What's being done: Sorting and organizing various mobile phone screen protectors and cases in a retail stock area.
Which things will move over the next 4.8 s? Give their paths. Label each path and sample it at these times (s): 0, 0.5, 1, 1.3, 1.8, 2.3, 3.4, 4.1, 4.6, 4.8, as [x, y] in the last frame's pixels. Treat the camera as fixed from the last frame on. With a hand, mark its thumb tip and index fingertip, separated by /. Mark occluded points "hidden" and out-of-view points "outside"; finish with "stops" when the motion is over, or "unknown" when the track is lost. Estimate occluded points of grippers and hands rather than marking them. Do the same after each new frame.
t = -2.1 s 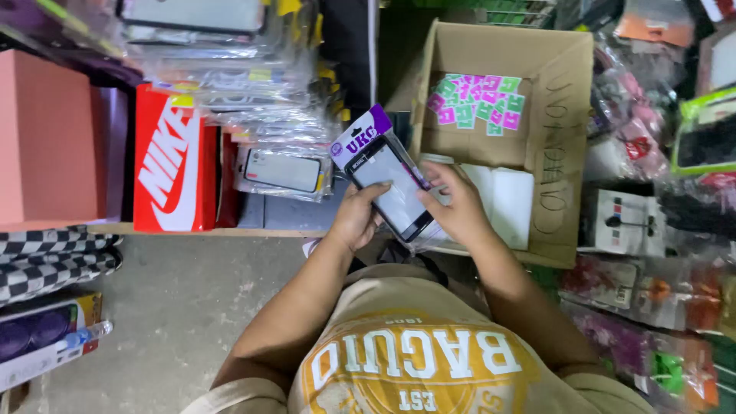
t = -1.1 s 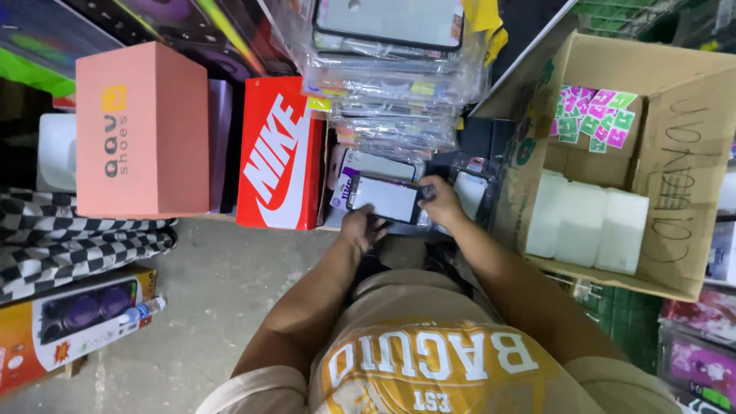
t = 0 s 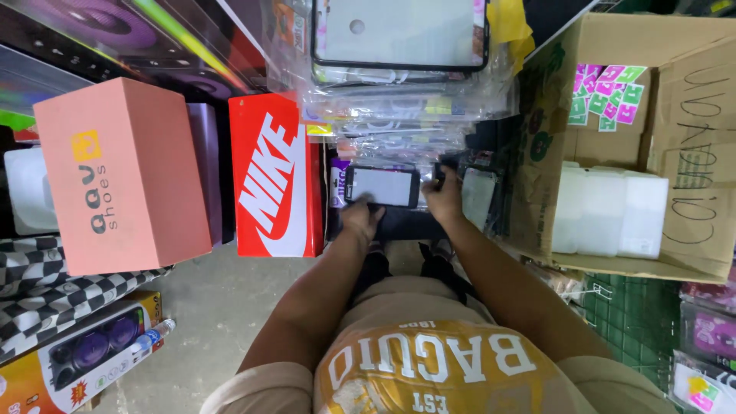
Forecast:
black phone case in purple UKC packet: [379, 186] [392, 198] stops
black-rimmed clear phone case: [478, 198] [478, 197] [462, 189] [470, 191] [557, 190] [593, 179] [619, 200] [638, 198] [596, 188] [625, 185]
clear plastic case sleeve: [478, 194] [479, 194] [466, 185] [474, 187] [565, 182] [602, 172] [621, 200] [626, 193] [634, 204] [616, 206]
white foam insert: [478, 198] [478, 197] [463, 190] [471, 191] [560, 191] [600, 182] [629, 204] [646, 201] [601, 190] [629, 186]
left hand: [367, 197]/[366, 190] [421, 220]/[423, 221] [436, 223]/[433, 214] [448, 223]/[449, 218] [461, 189]/[463, 190] [515, 176]/[514, 156] [523, 175]/[524, 153] [463, 166]/[490, 147] [452, 173]/[472, 145] [436, 175]/[459, 145]
right hand: [427, 183]/[443, 166] [460, 204]/[482, 190] [456, 211]/[467, 201] [452, 217]/[452, 210] [529, 200]/[531, 194] [558, 208]/[552, 219] [572, 193]/[568, 187] [601, 186]/[601, 179] [603, 187]/[602, 180] [646, 176]/[645, 171]

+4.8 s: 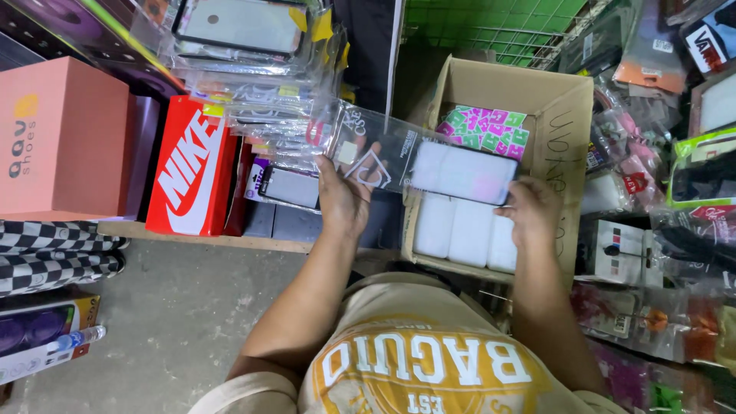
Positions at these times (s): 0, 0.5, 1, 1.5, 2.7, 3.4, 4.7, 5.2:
black-rimmed clear phone case: [462, 174] [458, 142] [406, 161] [410, 177] [420, 176] [406, 174] [409, 178] [419, 177]
clear plastic case sleeve: [379, 152] [393, 167] [403, 188] [408, 183] [412, 182] [413, 197] [414, 195] [421, 190]
white foam insert: [462, 174] [459, 142] [406, 160] [433, 146] [443, 145] [519, 149] [478, 218] [473, 219]
green and pink sticker pair: hidden hidden hidden [415, 185] [438, 175] [512, 181] hidden hidden
left hand: [316, 157]/[343, 137] [347, 163]/[369, 147] [389, 164]/[387, 154] [414, 182]/[401, 156] [424, 196]/[410, 151] [397, 178]/[394, 164] [402, 181]/[399, 169] [411, 179]/[407, 164]
right hand: [512, 183]/[512, 179] [491, 179]/[513, 143] [442, 199]/[448, 158] [460, 181]/[480, 152] [438, 200]/[446, 171] [529, 180]/[523, 185] [472, 179]/[476, 165] [471, 181]/[478, 164]

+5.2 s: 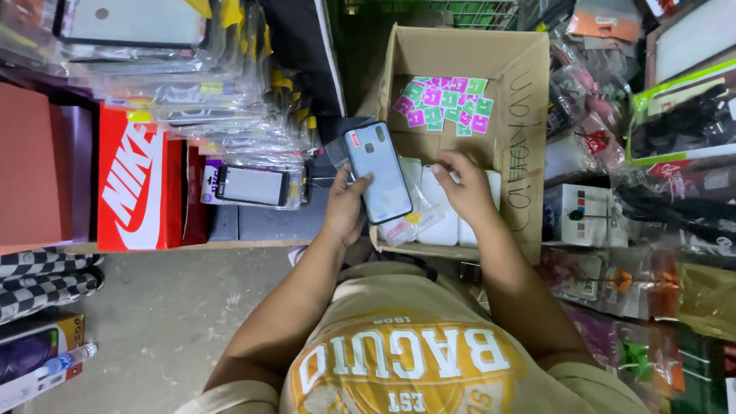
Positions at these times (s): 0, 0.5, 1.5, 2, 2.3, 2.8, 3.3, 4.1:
black-rimmed clear phone case: [378, 173] [348, 187] [271, 194] [258, 189] stops
clear plastic case sleeve: [383, 186] [343, 180] [269, 195] [258, 189] stops
pink QQV shoebox: [32, 167] [32, 167] [32, 167] [32, 167] [32, 167] [13, 170] [68, 169] [92, 147]
left hand: [370, 177]/[366, 160] [323, 173]/[325, 163] [250, 206]/[258, 201] [86, 196]/[84, 178] outside outside [9, 205]/[28, 208] [33, 212]/[37, 179]
right hand: [432, 172]/[439, 153] [373, 185]/[378, 174] [304, 195]/[307, 176] [147, 188]/[155, 172] [49, 189]/[94, 159] [29, 189]/[90, 151] [40, 187]/[99, 162] [100, 187]/[135, 141]

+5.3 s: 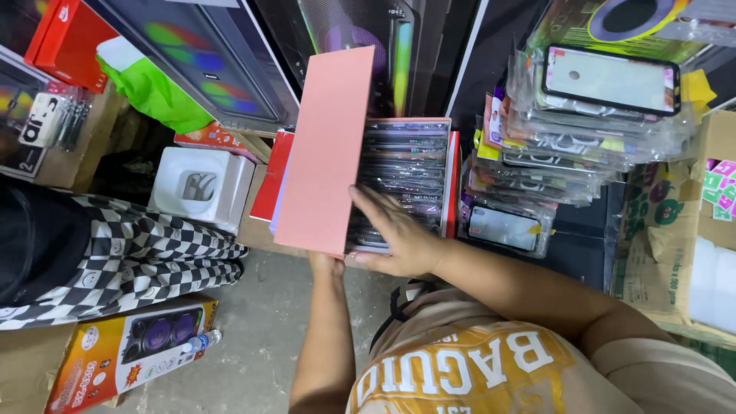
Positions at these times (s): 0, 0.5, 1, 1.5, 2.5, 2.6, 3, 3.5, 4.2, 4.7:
pink QQV shoebox: [374, 178] [369, 181] [351, 182] [354, 190] stops
stack of packaged phone cases with red label: [397, 222] [397, 222] [397, 222] [397, 222] [405, 223] [406, 222] [404, 220] [410, 207] [530, 194] [611, 254]
left hand: [313, 220]/[319, 208] [329, 235]/[328, 226] [330, 234]/[324, 229] [391, 241]/[393, 200] [392, 243]/[403, 199] [393, 242]/[403, 198] [389, 246]/[398, 201] [397, 238]/[402, 176] [524, 271]/[502, 197] [610, 267]/[573, 223]
right hand: [359, 256]/[356, 186] [389, 229]/[372, 194] [407, 224]/[396, 196] [414, 225]/[409, 205] [416, 242]/[415, 203] [415, 242]/[416, 204] [408, 252]/[411, 202] [420, 240]/[412, 187] [541, 255]/[559, 178] [622, 276]/[608, 259]

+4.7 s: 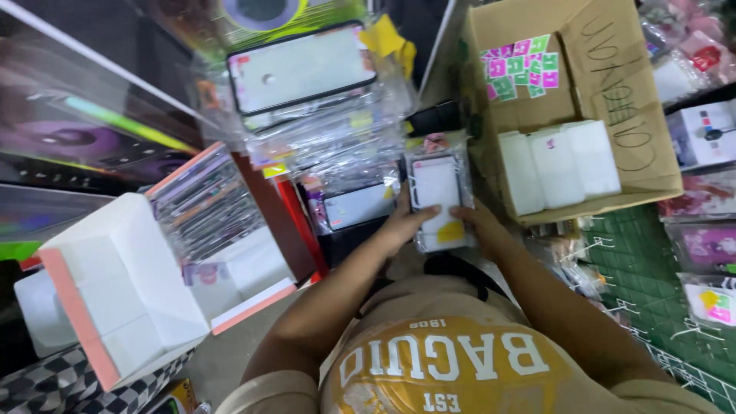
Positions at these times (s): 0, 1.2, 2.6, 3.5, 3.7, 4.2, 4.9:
stack of packaged phone cases with red label: [438, 195] [421, 186] stops
stack of packaged phone cases with purple header: [210, 216] [210, 216] [216, 234] [237, 236] [292, 230] [435, 197] [443, 167]
left hand: [440, 209]/[406, 178] [356, 206]/[353, 186] [192, 268]/[222, 242] [233, 261]/[222, 221] [282, 254]/[262, 211] [426, 189]/[401, 170] [431, 170]/[410, 175]
right hand: [453, 211]/[445, 198] [367, 207]/[354, 187] [247, 251]/[211, 211] [258, 265]/[243, 192] [317, 263]/[311, 191] [446, 216]/[447, 175] [454, 205]/[458, 169]

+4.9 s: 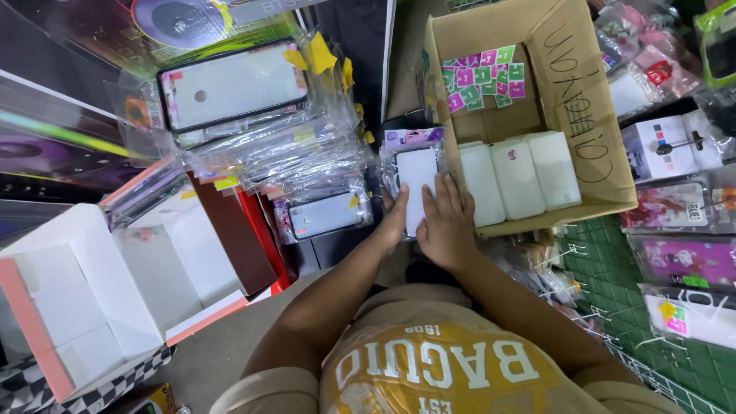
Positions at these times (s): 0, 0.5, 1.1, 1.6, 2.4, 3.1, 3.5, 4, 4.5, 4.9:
pink QQV shoebox: [127, 282] [127, 282] [127, 282] [127, 282] [127, 282] [127, 282] [155, 241] [135, 238] [131, 217] [144, 236]
stack of packaged phone cases with purple header: [415, 182] [415, 180] [401, 191] stops
stack of packaged phone cases with barcode sticker: [143, 193] [143, 193] [143, 193] [136, 201] [103, 219] [163, 199] [170, 198] [190, 191] [231, 175] [232, 180]
left hand: [404, 184]/[387, 185] [409, 187]/[384, 189] [232, 215]/[227, 199] [185, 220]/[207, 212] [137, 243]/[173, 211] [124, 285]/[53, 306] [121, 313]/[127, 323] [154, 297]/[127, 310] [200, 283]/[120, 292] [214, 303]/[145, 285]
right hand: [422, 223]/[427, 186] [413, 223]/[424, 181] [258, 236]/[235, 202] [183, 197]/[148, 173] [158, 234]/[137, 201] [197, 224]/[208, 193] [202, 220]/[213, 190] [221, 213]/[229, 185] [260, 202]/[251, 178] [266, 196]/[253, 172]

